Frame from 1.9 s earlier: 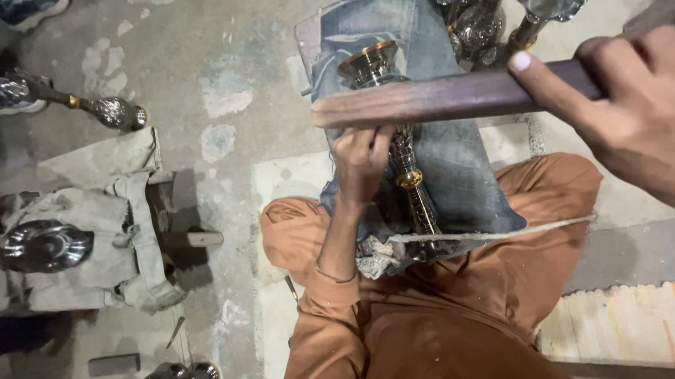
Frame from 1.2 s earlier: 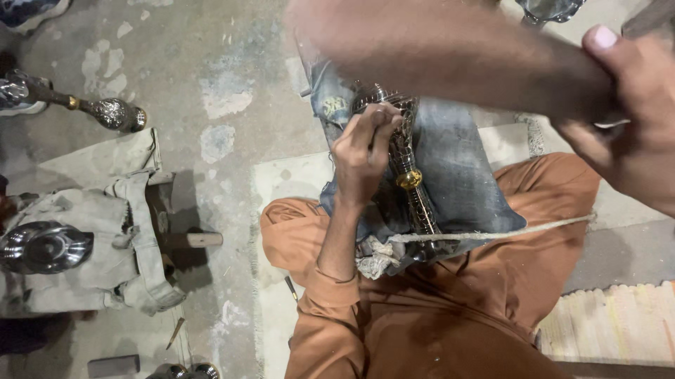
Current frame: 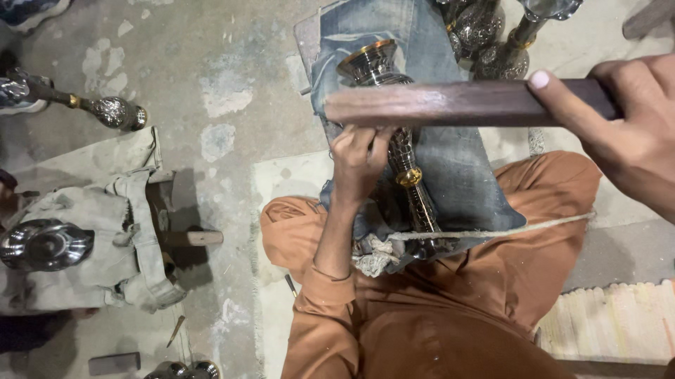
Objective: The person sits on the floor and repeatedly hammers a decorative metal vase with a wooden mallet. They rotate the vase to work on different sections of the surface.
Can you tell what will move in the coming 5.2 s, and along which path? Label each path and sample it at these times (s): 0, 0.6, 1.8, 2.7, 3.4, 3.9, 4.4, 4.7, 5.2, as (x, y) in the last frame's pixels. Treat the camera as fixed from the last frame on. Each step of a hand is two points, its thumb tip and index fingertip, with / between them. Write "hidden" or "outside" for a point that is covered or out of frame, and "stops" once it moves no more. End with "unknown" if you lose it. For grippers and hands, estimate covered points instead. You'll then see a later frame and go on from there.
wooden mallet stick: (480, 103) (541, 117) (638, 93) (553, 91) (480, 125) (511, 126) (490, 124) (494, 126) (510, 133)
small metal chisel: hidden (409, 110) (417, 112) (418, 116) (422, 120) (425, 123) (423, 120) (422, 117) (421, 113)
left hand: (383, 125)/(382, 119) (408, 128)/(414, 103) (406, 128)/(415, 107) (408, 131)/(417, 115) (408, 134)/(421, 117) (405, 133)/(421, 114) (405, 132)/(430, 116) (409, 134)/(422, 114) (409, 130)/(420, 109)
right hand: (577, 113)/(578, 72) (583, 165)/(616, 127) (565, 138)/(586, 121) (556, 133)/(570, 121) (540, 148)/(563, 129) (539, 143)/(553, 126) (543, 150)/(559, 125) (538, 157)/(572, 126) (534, 162)/(562, 134)

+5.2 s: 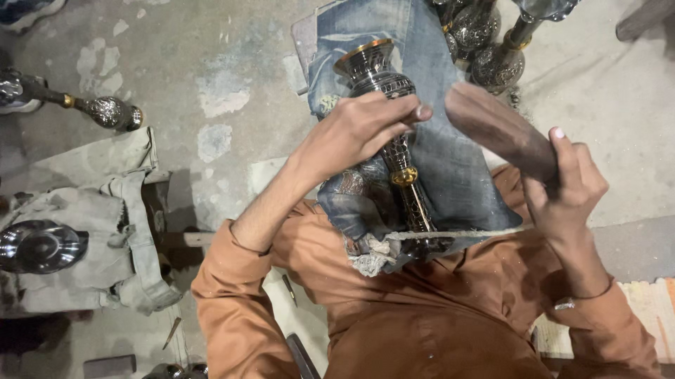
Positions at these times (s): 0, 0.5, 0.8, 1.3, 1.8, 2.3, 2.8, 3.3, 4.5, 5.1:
wooden mallet stick: (506, 134) (629, 122) (625, 132) (483, 111) (540, 107) (575, 91) (501, 91) (487, 96) (495, 88) (548, 63)
small metal chisel: (418, 114) (426, 108) (425, 110) (416, 110) (384, 101) (385, 111) (394, 113) (397, 114) (401, 111) (403, 108)
left hand: (406, 130)/(417, 109) (413, 126)/(433, 101) (409, 127)/(424, 105) (411, 126)/(428, 102) (389, 118)/(397, 100) (400, 127)/(393, 103) (400, 125)/(393, 106) (401, 127)/(395, 111) (403, 126)/(398, 104) (403, 126)/(396, 97)
right hand: (530, 162)/(557, 135) (552, 145)/(639, 108) (546, 149)/(625, 112) (540, 143)/(564, 127) (546, 161)/(566, 131) (539, 169)/(565, 134) (557, 147)/(572, 81) (544, 136)/(545, 85) (541, 127)/(548, 74) (543, 117)/(563, 65)

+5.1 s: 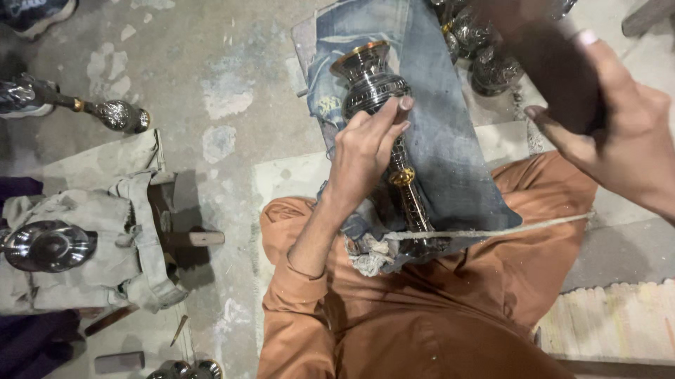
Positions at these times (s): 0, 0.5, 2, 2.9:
wooden mallet stick: (548, 61) (469, 92) (544, 75) (620, 62)
small metal chisel: (403, 108) (404, 112) (415, 106) (419, 109)
left hand: (403, 125)/(396, 97) (403, 127)/(399, 97) (409, 130)/(413, 95) (409, 130)/(416, 100)
right hand: (544, 116)/(563, 63) (549, 127)/(563, 65) (535, 130)/(571, 66) (545, 131)/(595, 84)

